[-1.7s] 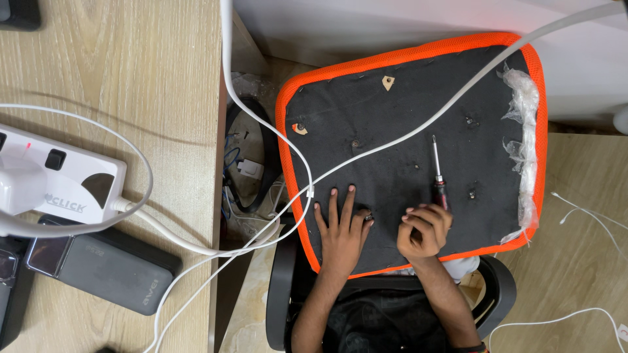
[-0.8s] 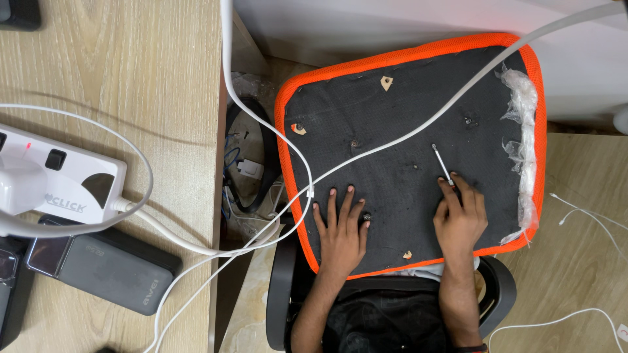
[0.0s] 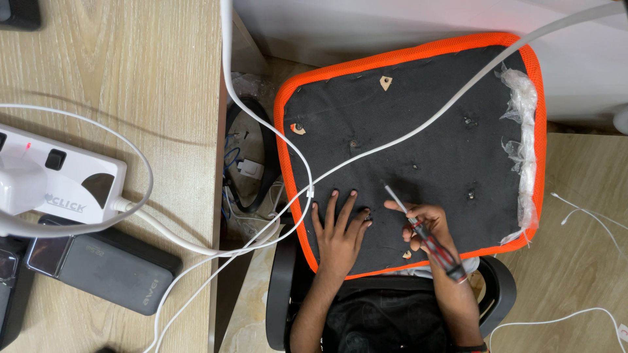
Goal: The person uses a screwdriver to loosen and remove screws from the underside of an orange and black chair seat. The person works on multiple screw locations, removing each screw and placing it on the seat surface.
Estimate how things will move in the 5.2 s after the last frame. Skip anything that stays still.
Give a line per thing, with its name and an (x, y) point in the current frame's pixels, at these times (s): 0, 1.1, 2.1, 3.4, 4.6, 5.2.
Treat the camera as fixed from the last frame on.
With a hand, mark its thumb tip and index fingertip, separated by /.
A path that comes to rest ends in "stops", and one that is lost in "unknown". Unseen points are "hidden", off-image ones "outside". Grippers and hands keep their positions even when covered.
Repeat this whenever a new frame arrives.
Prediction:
red and black screwdriver: (430, 241) (416, 236) (388, 248) (416, 218) (452, 206) (480, 212)
small dark screw: (367, 215) (367, 215) hidden (367, 218) (380, 217) hidden
left hand: (372, 224)/(365, 213) (364, 222)/(364, 216) (357, 220)/(362, 213) (361, 221)/(363, 212) (372, 223)/(365, 206) (370, 227)/(366, 219)
right hand: (415, 237)/(410, 214) (376, 233)/(386, 221) (368, 227)/(370, 219) (382, 222)/(381, 213) (407, 214)/(414, 204) (428, 209)/(439, 205)

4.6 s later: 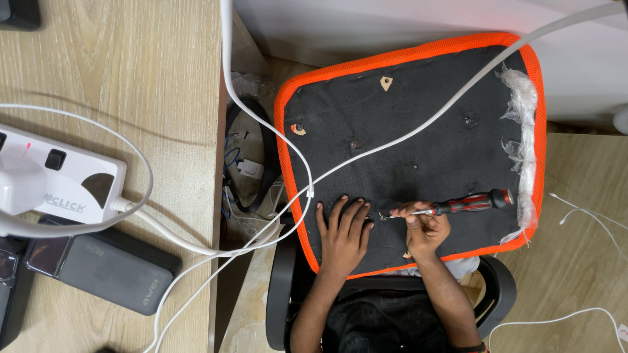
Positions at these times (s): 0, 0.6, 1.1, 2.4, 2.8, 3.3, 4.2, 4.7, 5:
red and black screwdriver: (453, 206) (481, 212) (560, 204) (566, 213) (563, 207) (562, 211) (551, 216) (551, 207) (542, 218)
orange and black chair seat: (412, 155) (412, 155) (413, 155) (426, 157) stops
left hand: (373, 223)/(365, 206) (371, 227)/(367, 219) (375, 225)/(374, 219) (383, 222)/(382, 213) stops
right hand: (408, 214)/(415, 204) (429, 209)/(440, 205) (504, 181)/(517, 184) (510, 194)/(549, 192) (520, 201)/(554, 192) (522, 202)/(553, 197) (511, 205)/(526, 200) (540, 212)/(519, 201) (522, 221)/(526, 194)

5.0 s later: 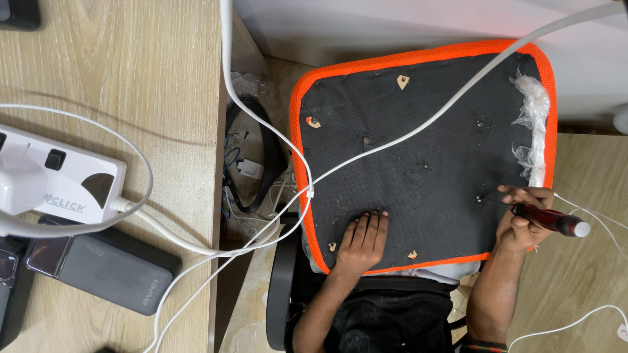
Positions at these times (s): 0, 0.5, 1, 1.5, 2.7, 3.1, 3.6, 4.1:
red and black screwdriver: (540, 217) (532, 214) (537, 224) (549, 220) (551, 221) (551, 223) (547, 218) (544, 216)
right hand: (520, 220)/(524, 193) (514, 210)/(595, 238) (541, 218)/(579, 232) (593, 226)/(590, 230) outside/(589, 238) (623, 243)/(584, 242) (614, 235)/(580, 227) (611, 231)/(567, 229)

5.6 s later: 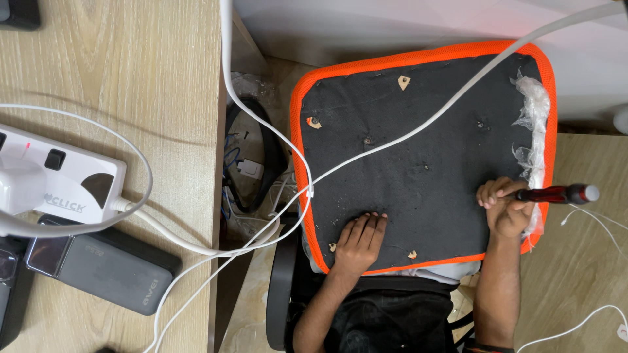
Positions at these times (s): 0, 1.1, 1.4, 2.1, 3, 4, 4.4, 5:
red and black screwdriver: (546, 195) (545, 213) (549, 210) (557, 206) (549, 218) (555, 214) (547, 204) (554, 214)
right hand: (522, 203)/(499, 196) (489, 194)/(498, 199) (493, 197)/(494, 195) (500, 198)/(506, 194) (494, 199)/(509, 197) (497, 198)/(508, 197) (489, 200)/(501, 196) (501, 199)/(516, 195)

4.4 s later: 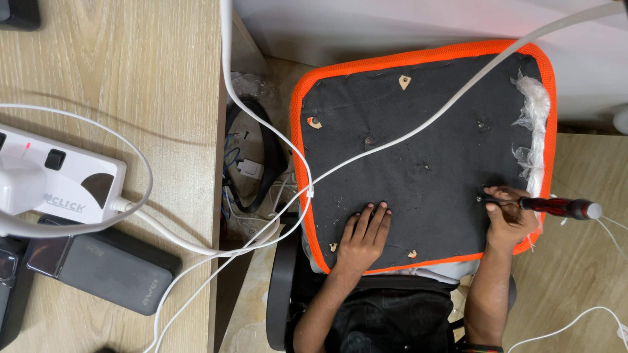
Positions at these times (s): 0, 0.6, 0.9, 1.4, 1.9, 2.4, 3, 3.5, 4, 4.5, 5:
red and black screwdriver: (548, 205) (555, 215) (559, 221) (558, 209) (559, 212) (561, 208) (560, 200) (562, 210) (558, 213) (562, 211) (562, 218)
right hand: (490, 201)/(502, 196) (502, 199)/(517, 195) (501, 204)/(504, 200) (504, 202)/(514, 195) (505, 204)/(513, 197) (505, 204)/(516, 195) (501, 201)/(513, 194) (504, 203)/(513, 198) stops

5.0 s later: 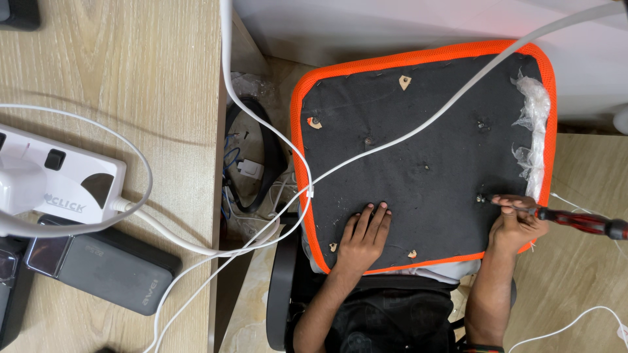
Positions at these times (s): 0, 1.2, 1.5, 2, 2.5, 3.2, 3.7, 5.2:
red and black screwdriver: (563, 218) (560, 197) (536, 187) (498, 209) (563, 217) (416, 196) stops
orange and black chair seat: (425, 157) (424, 154) (419, 149) (416, 147) (416, 152) stops
left hand: (385, 223)/(385, 213) (385, 213)/(384, 204) (379, 205)/(378, 196) (374, 202)/(374, 193) (395, 212)/(396, 201) (413, 216)/(413, 205) (406, 216)/(403, 208) (348, 209)/(352, 199)
right hand: (506, 200)/(516, 201) (501, 192)/(508, 192) (488, 190)/(493, 188) (478, 192)/(477, 194) (512, 216)/(506, 211) (491, 209)/(488, 201) (478, 204)/(485, 203) (382, 231)/(378, 225)

